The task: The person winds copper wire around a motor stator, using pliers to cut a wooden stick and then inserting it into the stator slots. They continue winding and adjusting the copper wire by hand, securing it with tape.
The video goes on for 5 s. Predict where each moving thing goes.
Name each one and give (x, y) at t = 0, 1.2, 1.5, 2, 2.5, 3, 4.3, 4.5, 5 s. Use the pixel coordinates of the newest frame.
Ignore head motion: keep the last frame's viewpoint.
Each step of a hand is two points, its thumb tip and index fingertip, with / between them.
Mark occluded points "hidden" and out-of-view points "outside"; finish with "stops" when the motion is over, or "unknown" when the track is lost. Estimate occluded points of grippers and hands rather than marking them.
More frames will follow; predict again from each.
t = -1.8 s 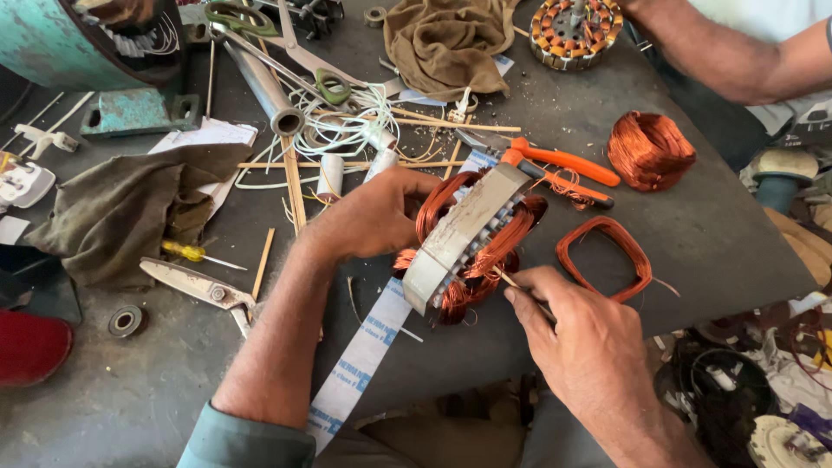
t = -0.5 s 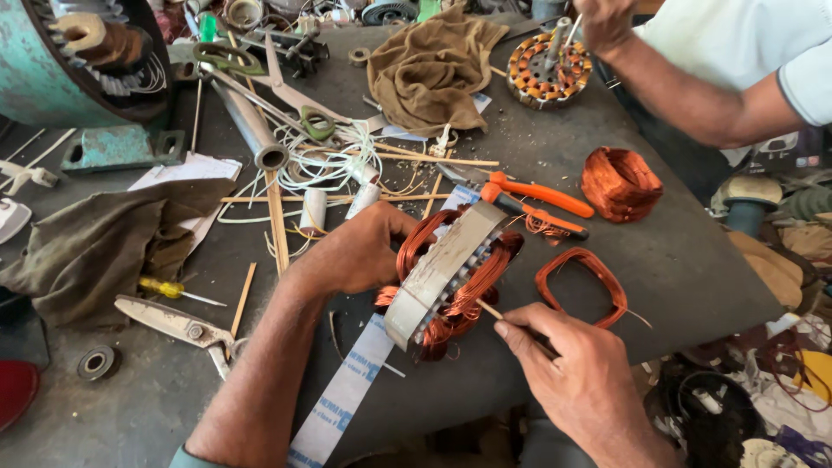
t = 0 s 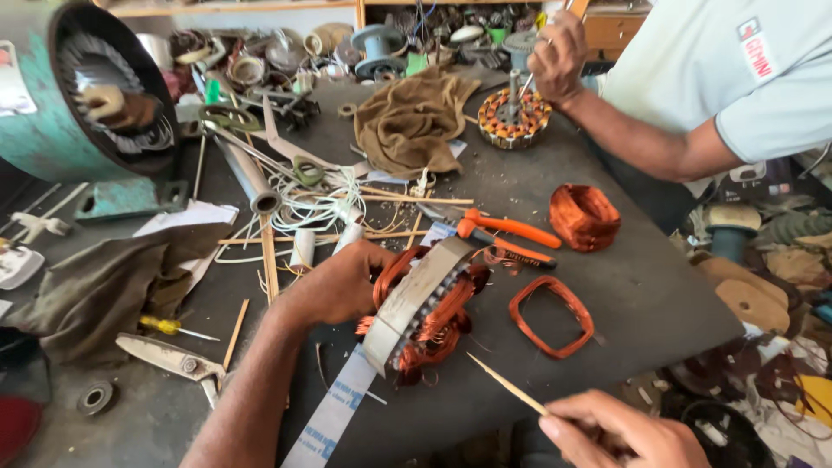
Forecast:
motor stator with copper windings: (419, 304) (434, 312) stops
orange-handled pliers: (487, 231) (487, 231) (487, 231) (487, 231) (487, 231) (501, 233) outside outside outside
thin wooden stick: (517, 393) outside outside outside outside outside outside outside outside
left hand: (408, 299)/(413, 288) outside outside/(205, 441) outside outside outside/(354, 457) outside outside outside
right hand: (554, 425)/(555, 413) outside outside outside (580, 226)/(581, 221) (505, 256)/(509, 234) outside outside outside

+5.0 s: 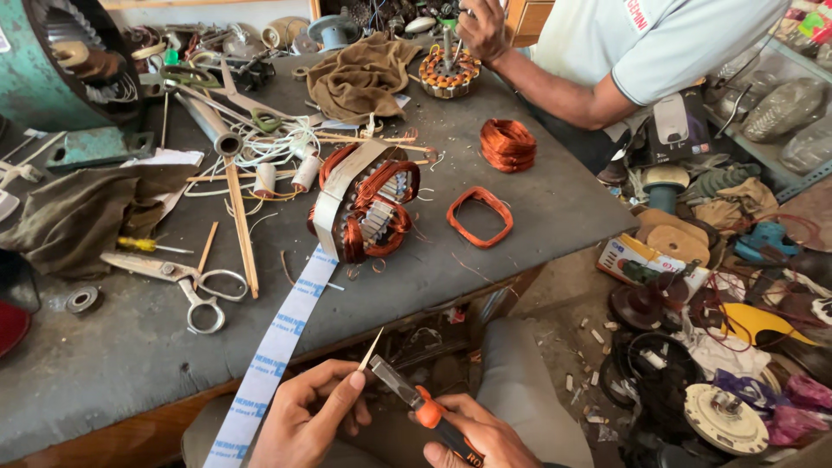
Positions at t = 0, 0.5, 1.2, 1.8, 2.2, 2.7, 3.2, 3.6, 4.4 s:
orange-handled pliers: (426, 411) (432, 406) (445, 389) (423, 406) (427, 409) (429, 407) (426, 405) (425, 408) (428, 418)
thin wooden stick: (367, 358) (351, 352) (360, 355) (374, 361) (374, 361) (370, 358) (387, 376) (396, 377) (399, 383)
left hand: (359, 380)/(374, 373) (345, 370)/(360, 371) (351, 373)/(368, 371) (366, 384)/(379, 384) (365, 383)/(378, 377) (362, 379)/(375, 374) (380, 393)/(392, 393) (383, 399)/(393, 404) (386, 408)/(395, 415)
right hand: (432, 449)/(423, 417) (435, 441)/(427, 417) (444, 423)/(436, 393) (428, 451)/(416, 420) (430, 445)/(424, 420) (428, 450)/(417, 413) (429, 448)/(418, 425) (428, 443)/(427, 404) (432, 450)/(450, 433)

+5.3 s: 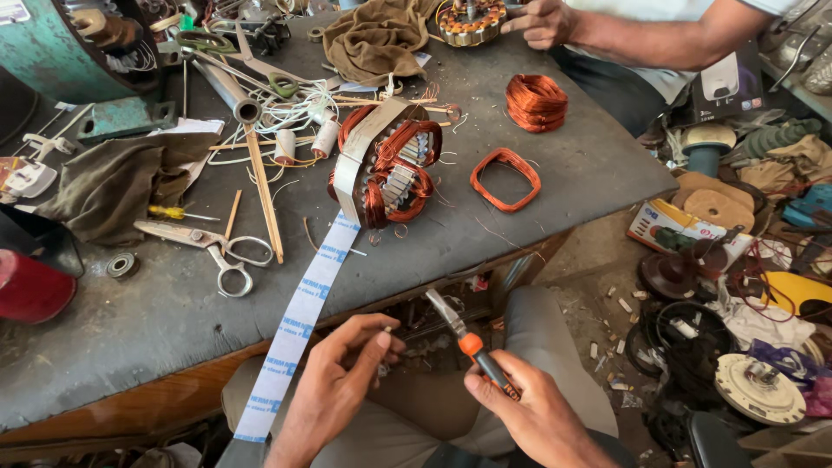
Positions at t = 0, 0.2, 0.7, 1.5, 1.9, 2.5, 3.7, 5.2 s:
orange-handled pliers: (469, 343) (464, 349) (466, 348) (466, 350) (466, 349) (467, 347) (454, 368) (459, 364)
thin wooden stick: (386, 341) (375, 341) (378, 385) (385, 338) (382, 324) (379, 317) (405, 340) (370, 380)
left hand: (384, 339)/(395, 323) (376, 331)/(385, 321) (390, 343)/(385, 330) (393, 344)/(396, 324) (383, 334)/(390, 312) (377, 328)/(387, 315) (404, 351)/(409, 334) (381, 340)/(387, 302)
right hand: (471, 380)/(479, 381) (467, 387)/(475, 386) (466, 385)/(474, 384) (466, 389)/(477, 388) (467, 386)/(475, 385) (471, 382)/(473, 380) (462, 400)/(438, 379) (456, 399)/(459, 369)

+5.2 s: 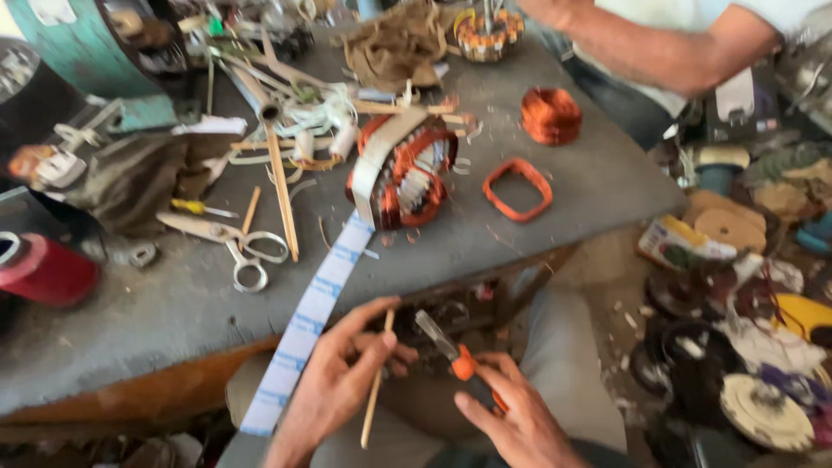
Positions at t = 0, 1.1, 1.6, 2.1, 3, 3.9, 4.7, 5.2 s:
orange-handled pliers: (463, 365) (469, 369) (501, 350) (504, 354) (273, 248) stops
thin wooden stick: (377, 377) (397, 358) (402, 373) (373, 380) (322, 329) (417, 192) (418, 193) (427, 337)
left hand: (389, 338)/(395, 301) (391, 324)/(396, 295) (365, 322)/(374, 320) (310, 340)/(319, 337) (244, 318)/(248, 313) (326, 322)/(332, 308) (325, 324)/(333, 310) (358, 370)/(348, 324)
right hand: (460, 400)/(463, 371) (465, 413)/(464, 380) (495, 393)/(485, 369) (492, 412)/(488, 373) (377, 316)/(345, 294) (417, 203)/(405, 183) (412, 196)/(404, 178) (428, 347)/(419, 321)

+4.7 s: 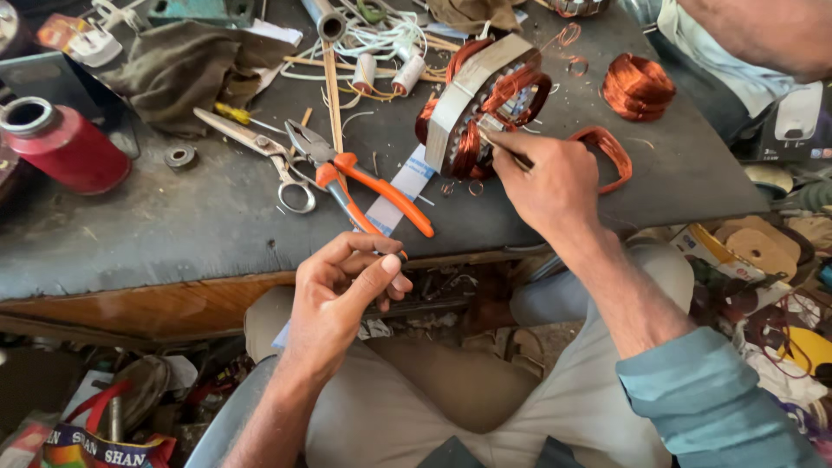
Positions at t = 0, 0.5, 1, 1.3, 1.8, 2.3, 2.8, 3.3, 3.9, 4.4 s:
orange-handled pliers: (337, 169) (337, 169) (337, 169) (337, 169) (331, 172) (418, 248) (381, 287) (382, 275) (365, 259) (358, 254)
thin wooden stick: (504, 148) (503, 294) (476, 318) (382, 209) (305, 176) (308, 173) (373, 199) (382, 204) (365, 184) (310, 163)
left hand: (390, 261)/(396, 250) (426, 315)/(423, 265) (434, 332)/(435, 306) (310, 257)/(311, 245) (256, 228)/(256, 225) (254, 230)/(258, 224) (317, 248)/(322, 248) (327, 265)/(324, 257) (306, 247)/(311, 241) (253, 230)/(267, 224)
right hand: (497, 150)/(492, 129) (498, 308)/(492, 279) (461, 335)/(461, 306) (469, 260)/(478, 231) (341, 234)/(360, 152) (397, 320)/(390, 283) (372, 345)/(367, 329) (369, 334)/(377, 302) (354, 303)/(363, 277) (339, 308)/(326, 290)

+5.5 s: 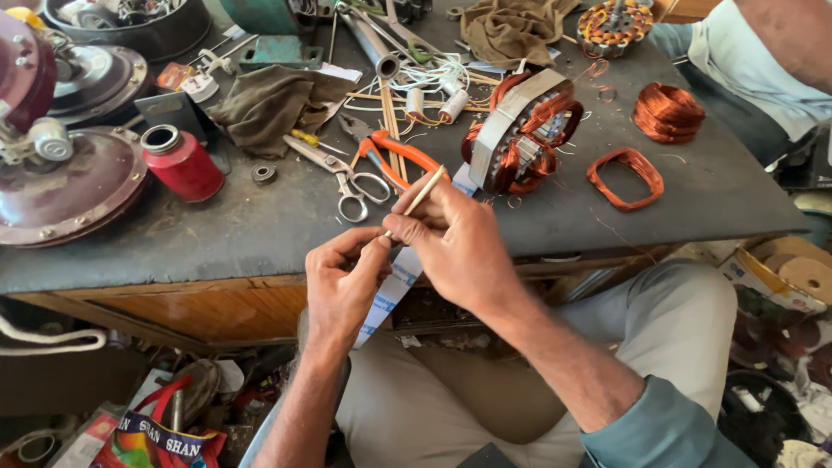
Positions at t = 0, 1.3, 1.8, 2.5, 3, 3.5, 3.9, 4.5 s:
motor stator with copper windings: (523, 131) (523, 131) (523, 131) (523, 131) (534, 119) (528, 139) (526, 137) (521, 136)
thin wooden stick: (419, 199) (381, 140) stops
short wooden stick piece: hidden hidden (411, 271) (507, 215) (552, 146) (543, 149) (539, 155) hidden
left hand: (384, 240)/(393, 238) (371, 223)/(371, 216) (404, 242)/(392, 235) (485, 229)/(479, 214) (507, 119)/(524, 94) (509, 143)/(520, 132) stops
right hand: (391, 219)/(401, 210) (418, 229)/(418, 201) (428, 273)/(425, 248) (531, 219)/(520, 221) (558, 152)/(567, 152) (556, 158)/(566, 156) (543, 168)/(562, 165) (546, 160)/(558, 154)

